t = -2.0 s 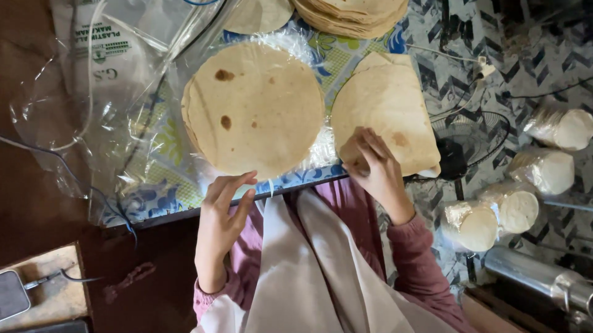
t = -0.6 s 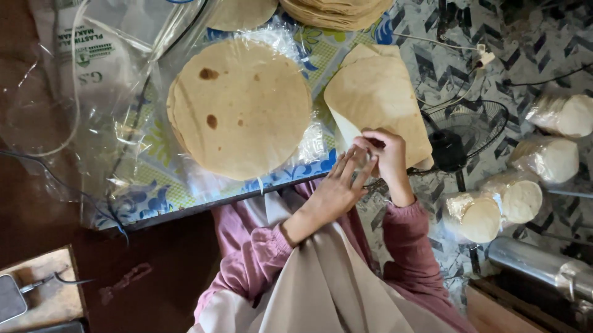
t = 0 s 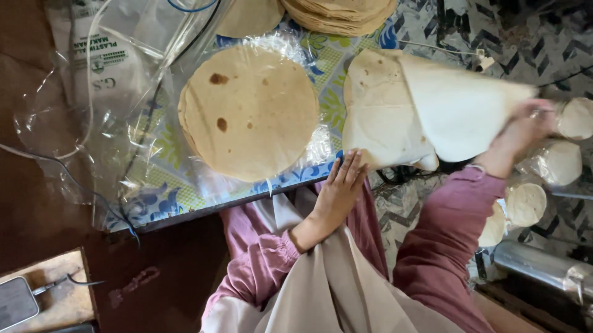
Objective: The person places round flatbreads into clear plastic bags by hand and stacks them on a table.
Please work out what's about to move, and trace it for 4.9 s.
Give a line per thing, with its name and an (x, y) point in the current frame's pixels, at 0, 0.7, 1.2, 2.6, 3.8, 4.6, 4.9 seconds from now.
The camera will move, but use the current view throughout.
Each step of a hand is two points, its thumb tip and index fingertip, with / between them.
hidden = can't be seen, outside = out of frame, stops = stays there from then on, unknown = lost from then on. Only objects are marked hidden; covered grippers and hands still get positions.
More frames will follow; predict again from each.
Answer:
pale round flatbread: (459, 106) (316, 243) (314, 241) (333, 168) (162, 253) (270, 223) (246, 126)
pale round flatbread: (459, 106) (321, 240) (319, 239) (341, 164) (465, 204) (358, 107) (358, 107)
left hand: (357, 195)/(365, 163) (317, 252)/(325, 158) (315, 244)/(322, 176) (332, 211)/(330, 191) (152, 250)/(158, 232) (216, 164)/(225, 163) (185, 111)/(172, 102)
right hand: (538, 104)/(535, 102) (330, 239)/(306, 218) (334, 215)/(328, 217) (331, 198)/(336, 194) (345, 130)/(343, 107) (378, 174)/(311, 158) (330, 105)/(304, 102)

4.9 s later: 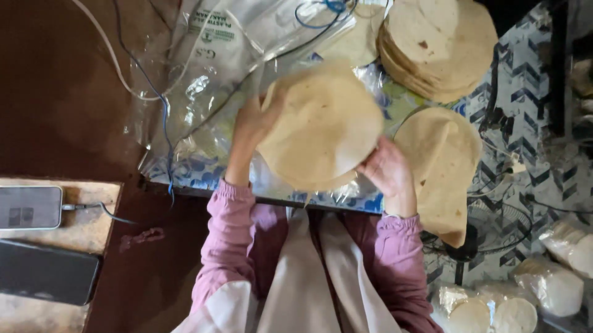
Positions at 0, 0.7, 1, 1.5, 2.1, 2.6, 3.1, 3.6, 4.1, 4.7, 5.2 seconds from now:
clear plastic sheet: hidden (195, 117) (195, 117) (200, 116) (337, 141) (316, 112) (458, 159) (442, 147) (297, 171) (326, 125) (319, 126)
clear plastic sheet: hidden hidden hidden hidden (320, 142) (307, 111) (219, 75) (210, 123) (185, 120) stops
left hand: (279, 90)/(267, 78) (277, 116)/(261, 101) (258, 123)/(253, 109) (235, 125)/(223, 113) (253, 143)/(266, 147) (269, 106)/(261, 109) (179, 93)/(166, 81) (273, 118)/(266, 91) (214, 107)/(227, 100) (281, 99)/(276, 78) (281, 115)/(268, 89)
right hand: (404, 137)/(380, 125) (369, 146)/(369, 133) (366, 143)/(383, 122) (359, 145)/(369, 126) (347, 176)/(341, 167) (382, 123)/(372, 128) (524, 162)/(526, 170) (421, 155)/(422, 128) (305, 217)/(268, 213) (388, 139)/(398, 112) (362, 151)/(356, 113)

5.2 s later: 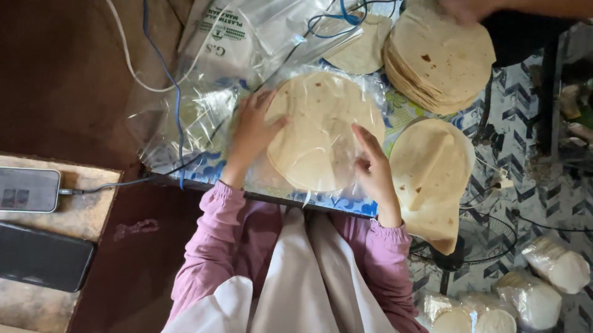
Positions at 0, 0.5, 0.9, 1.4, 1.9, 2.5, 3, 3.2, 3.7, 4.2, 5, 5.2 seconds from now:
left hand: (285, 119)/(274, 92) (269, 110)/(270, 97) (271, 121)/(269, 104) (273, 127)/(270, 102) (273, 127)/(274, 104) (273, 129)/(273, 104) (273, 135)/(271, 104) (274, 142)/(271, 103) (270, 142)/(269, 101) (259, 122)/(257, 101) (267, 169)/(255, 158) (265, 167)/(249, 150)
right hand: (362, 162)/(359, 125) (377, 153)/(382, 127) (380, 141)/(383, 123) (384, 154)/(391, 127) (389, 120)/(390, 106) (388, 108)/(389, 98) (390, 106)/(395, 93) (392, 101)/(397, 86) (381, 129)/(387, 109) (363, 158)/(388, 128) (327, 182)/(332, 183) (307, 185)/(314, 186)

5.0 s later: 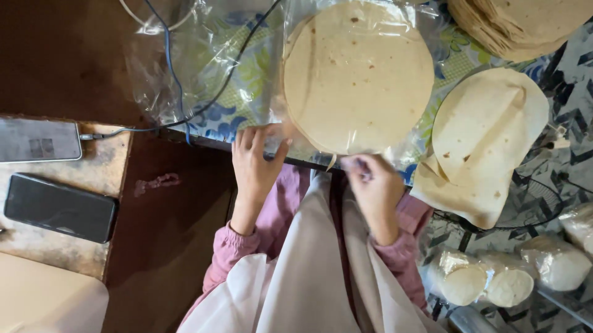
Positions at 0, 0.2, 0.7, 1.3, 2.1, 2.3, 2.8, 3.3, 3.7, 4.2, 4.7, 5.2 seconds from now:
clear plastic sheet: (359, 80) (359, 80) (359, 80) (359, 80) (359, 80) (359, 80) (359, 80) (359, 80) (358, 103) (355, 102) (350, 107) (350, 107)
thin flatbread scrap: (332, 162) (328, 163) (315, 161) (310, 159) (254, 149) hidden hidden hidden hidden hidden hidden hidden
left hand: (286, 140)/(274, 127) (285, 138)/(266, 118) (265, 133)/(261, 129) (308, 159)/(304, 155) (247, 147)/(244, 136) (295, 130)/(291, 114) (307, 96)/(278, 64) (297, 102)/(288, 70) (299, 103)/(282, 72) (297, 104)/(281, 71) (307, 131)/(282, 81) (315, 137)/(290, 88)
right hand: (353, 157)/(359, 158) (331, 159)/(338, 160) (318, 163)/(317, 166) (351, 151)/(349, 130) (345, 109)/(345, 78) (344, 110)/(345, 79) (390, 94)/(418, 65) (399, 101)/(429, 70) (432, 86)/(435, 84) (430, 89)/(435, 91) (412, 124)/(429, 108) (390, 123)/(427, 87)

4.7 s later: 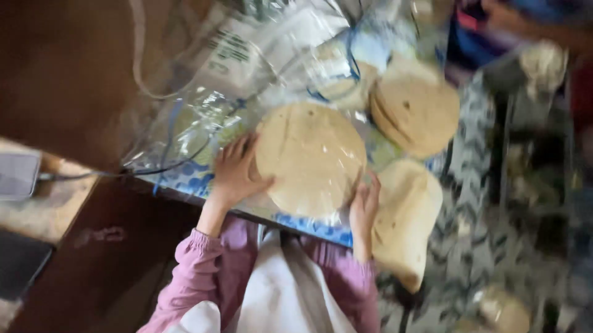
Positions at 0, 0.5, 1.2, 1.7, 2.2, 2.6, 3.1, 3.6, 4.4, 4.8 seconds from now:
pale round flatbread: (408, 199) (408, 199) (408, 199) (408, 199) (408, 199) (418, 208) (461, 178) (327, 172) (325, 151) (324, 159)
clear plastic sheet: (190, 130) (190, 130) (190, 130) (190, 130) (190, 130) (190, 130) (190, 130) (190, 130) (190, 130) (210, 121)
left hand: (274, 179)/(259, 135) (281, 185)/(265, 142) (279, 166)/(264, 132) (274, 162)/(261, 132) (185, 149)/(202, 130) (208, 146)/(194, 127) (267, 143)/(275, 122) (286, 140)/(290, 121) (276, 140)/(268, 122) (243, 139)/(231, 122)
right hand: (361, 184)/(373, 172) (343, 180)/(370, 154) (348, 175)/(367, 155) (355, 162)/(374, 148) (384, 217)/(414, 210) (381, 206)/(393, 195) (506, 195)/(490, 161) (355, 181)/(362, 158) (365, 162)/(375, 148) (356, 163)/(363, 147)

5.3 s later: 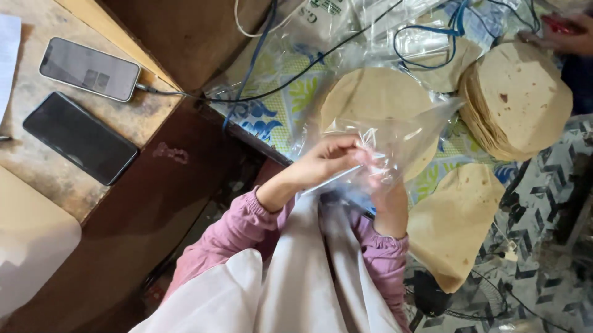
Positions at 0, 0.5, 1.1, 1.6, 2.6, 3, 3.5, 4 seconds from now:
clear plastic sheet: (375, 153) (434, 150) (385, 207) (376, 146) (376, 149) (378, 148) (388, 144) (387, 135)
left hand: (357, 156)/(366, 159) (284, 43)/(288, 30) (357, 200)/(384, 170) (343, 94)/(340, 88) (316, 141)/(311, 139) (314, 144)/(305, 143) (335, 110)/(327, 111) (340, 95)/(330, 101)
right hand: (381, 160)/(395, 136) (485, 172)/(526, 166) (410, 242)/(443, 184) (432, 169)/(462, 153) (423, 182)/(439, 174) (430, 174)/(441, 166) (443, 173)/(453, 158) (443, 156)/(442, 152)

